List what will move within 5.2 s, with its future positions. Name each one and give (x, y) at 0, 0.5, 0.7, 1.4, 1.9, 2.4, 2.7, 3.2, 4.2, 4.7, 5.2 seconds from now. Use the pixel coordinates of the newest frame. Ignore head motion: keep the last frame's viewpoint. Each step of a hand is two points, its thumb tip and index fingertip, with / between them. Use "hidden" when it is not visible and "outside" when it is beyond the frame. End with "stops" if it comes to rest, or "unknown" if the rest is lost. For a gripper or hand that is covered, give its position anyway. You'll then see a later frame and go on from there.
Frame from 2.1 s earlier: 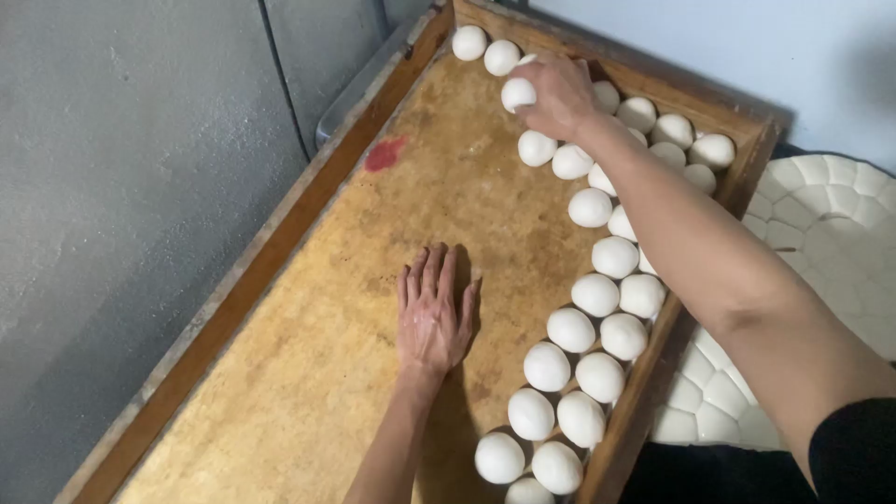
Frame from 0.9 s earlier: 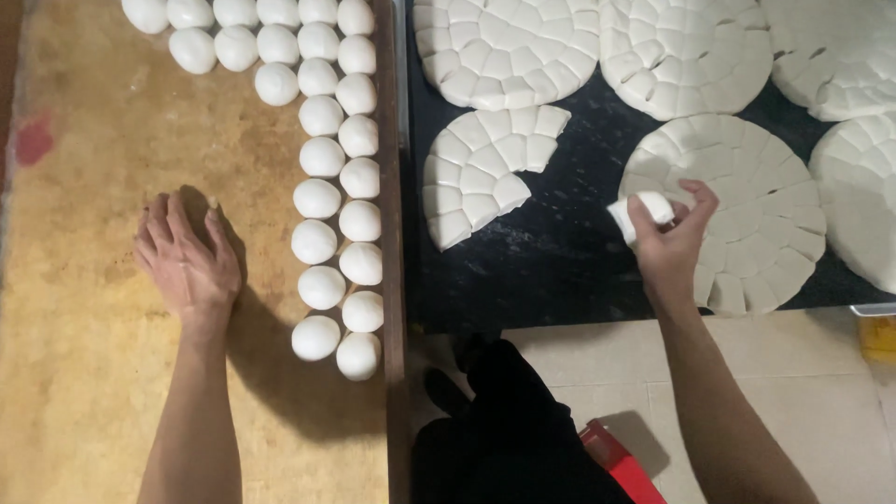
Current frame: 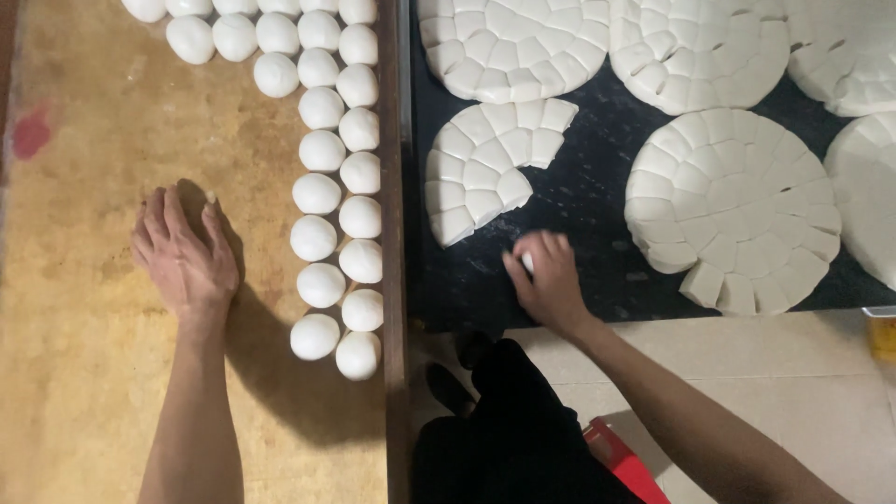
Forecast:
white dough ball: (531, 260) (551, 294) (552, 211) (583, 244) (574, 192) (561, 220) (538, 188) (232, 78) stops
white dough ball: (514, 188) (514, 188) (514, 188) (514, 188) (514, 188) (514, 188) (514, 188) (543, 199) (609, 224) (553, 291) (582, 254)
right hand: (507, 256)/(517, 259) (534, 293)/(540, 287) (533, 205)/(545, 212) (560, 235)/(574, 235) (553, 177)/(563, 179) (534, 214)/(550, 210) (528, 207)/(535, 173) (230, 99)/(207, 62) (591, 223)/(615, 197) (539, 290)/(543, 283) (559, 250)/(572, 244)

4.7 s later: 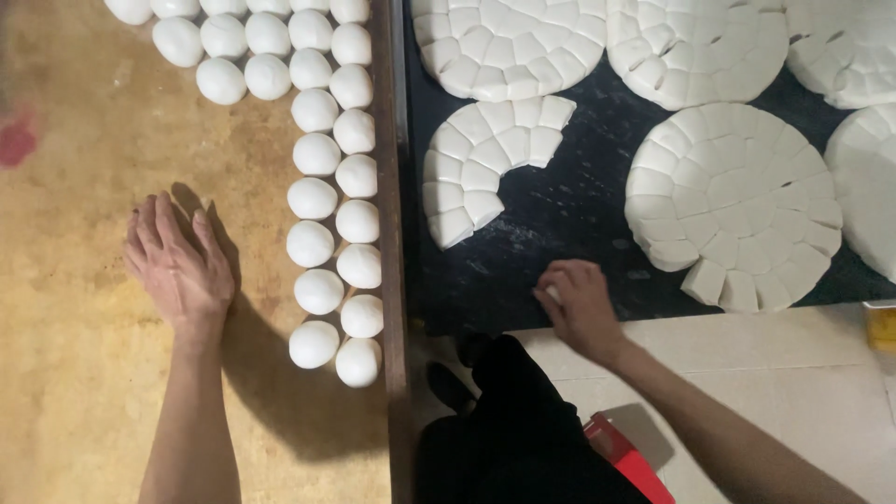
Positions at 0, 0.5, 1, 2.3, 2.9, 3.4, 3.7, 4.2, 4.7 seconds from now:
white dough ball: (552, 293) (580, 255) (579, 213) (551, 193) (582, 222) (262, 121) stops
white dough ball: (483, 209) (483, 209) (483, 209) (483, 209) (483, 209) (483, 209) (483, 209) (473, 197) (573, 246)
left hand: (196, 215)/(160, 194) (196, 219)/(169, 200) (189, 221)/(170, 207) (186, 220)/(163, 200) (189, 219)/(159, 196) (178, 222)/(145, 200) (187, 221)/(151, 200) (199, 218)/(163, 202) (210, 216)/(164, 197)
right hand: (538, 293)/(541, 285) (557, 251)/(570, 245) (557, 199)/(570, 205) (525, 182)/(538, 185) (566, 239)/(583, 202) (264, 142)/(230, 99) (319, 113)/(311, 66) (450, 201)/(479, 199) (550, 244)/(569, 235)

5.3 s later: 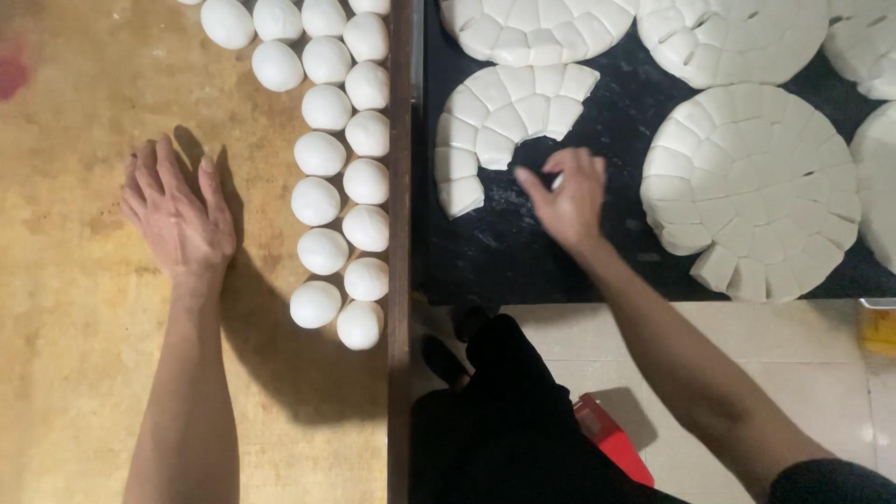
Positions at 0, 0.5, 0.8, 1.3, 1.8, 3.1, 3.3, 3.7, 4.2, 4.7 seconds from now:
white dough ball: (557, 182) (536, 194) (589, 172) (562, 166) (556, 204) (309, 9) outside outside stops
white dough ball: (580, 81) (580, 81) (580, 81) (580, 81) (580, 81) (580, 81) (579, 80) (578, 76) (576, 72) (587, 215)
right hand: (518, 172)/(545, 170) (506, 186)/(520, 188) (566, 155)/(579, 163) (534, 150)/(551, 158) (536, 200)/(540, 202) (304, 43)/outside outside outside (552, 72)/(573, 69) (598, 199)/(591, 210)

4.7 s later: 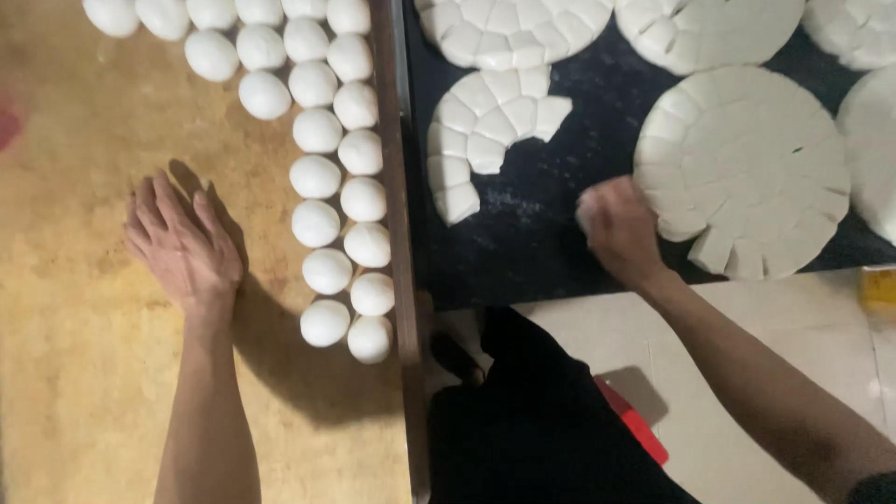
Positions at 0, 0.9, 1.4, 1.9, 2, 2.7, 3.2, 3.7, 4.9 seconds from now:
white dough ball: (584, 214) (563, 268) (580, 225) (576, 171) (536, 187) (578, 162) (569, 193) outside outside
left hand: (195, 195)/(160, 175) (204, 202)/(172, 180) (192, 204)/(163, 182) (192, 204)/(166, 183) (189, 204)/(166, 181) (205, 199)/(177, 183) (200, 211)/(169, 189) (197, 207)/(161, 185) (208, 209)/(176, 189)
right hand: (594, 198)/(587, 208) (544, 268)/(552, 264) (557, 218)/(574, 218) (553, 154)/(568, 160) (508, 178)/(521, 181) (555, 147)/(568, 147) (547, 196)/(562, 177) (201, 0)/outside (522, 120)/(549, 114)

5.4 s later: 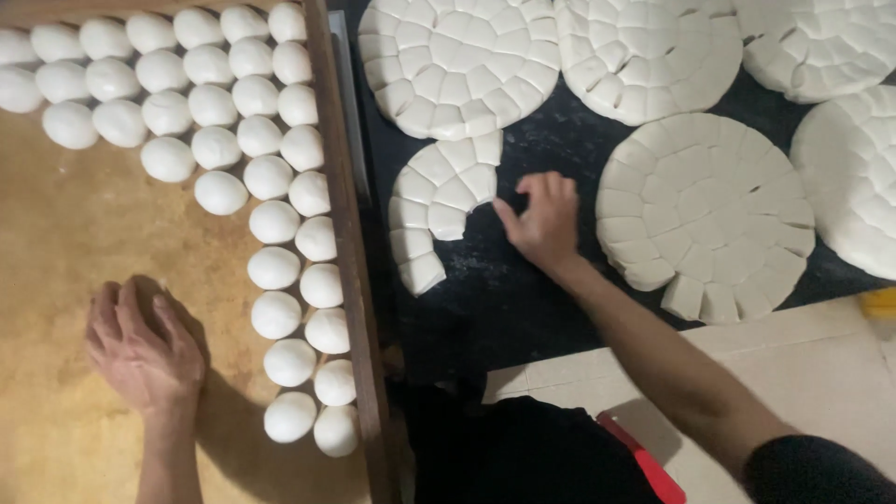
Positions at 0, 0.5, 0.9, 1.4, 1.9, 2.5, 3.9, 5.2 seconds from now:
white dough ball: (507, 187) (510, 201) (513, 212) (504, 255) (535, 271) (524, 195) outside outside
white dough ball: (487, 147) (487, 147) (487, 147) (487, 147) (487, 147) (487, 147) hidden (583, 214)
left hand: (156, 299)/(128, 285) (155, 302)/(131, 286) (162, 304)/(133, 288) (152, 303)/(129, 286) (156, 302)/(135, 285) (153, 305)/(129, 287) (133, 303)/(104, 284) (153, 302)/(130, 284)
right hand: (495, 200)/(521, 193) (489, 209)/(498, 215) (495, 203)/(503, 202) (485, 255)/(493, 254) (519, 275)/(521, 265) (503, 182)/(516, 183) (1, 106)/outside (588, 205)/(589, 189)

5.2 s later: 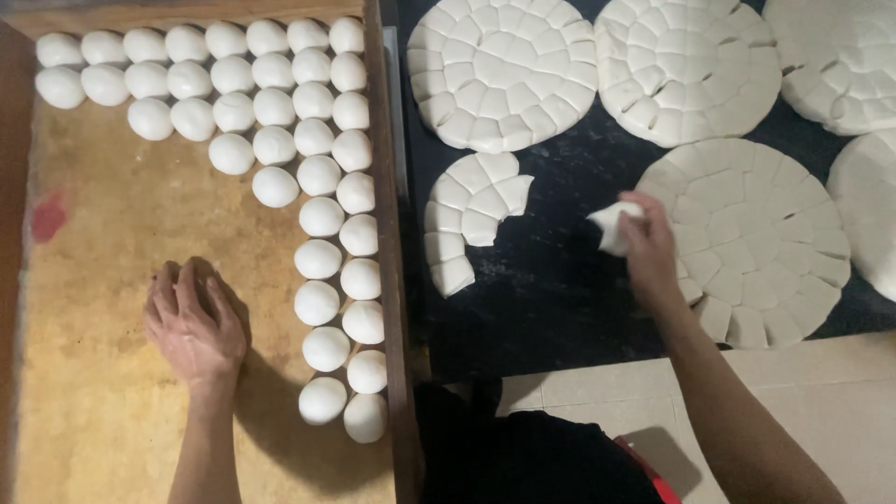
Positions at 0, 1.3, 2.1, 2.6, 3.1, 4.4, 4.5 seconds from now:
white dough ball: (615, 227) hidden (538, 247) (566, 258) (835, 248) outside outside
left hand: (208, 281)/(189, 263) (218, 281)/(220, 289) (206, 283)/(191, 267) (209, 283)/(191, 265) (603, 122)/(590, 64) outside outside
right hand: (620, 218)/(622, 203) (511, 270)/(520, 271) (520, 241)/(534, 244) (552, 281)/(559, 237) (804, 259)/(830, 228) outside outside

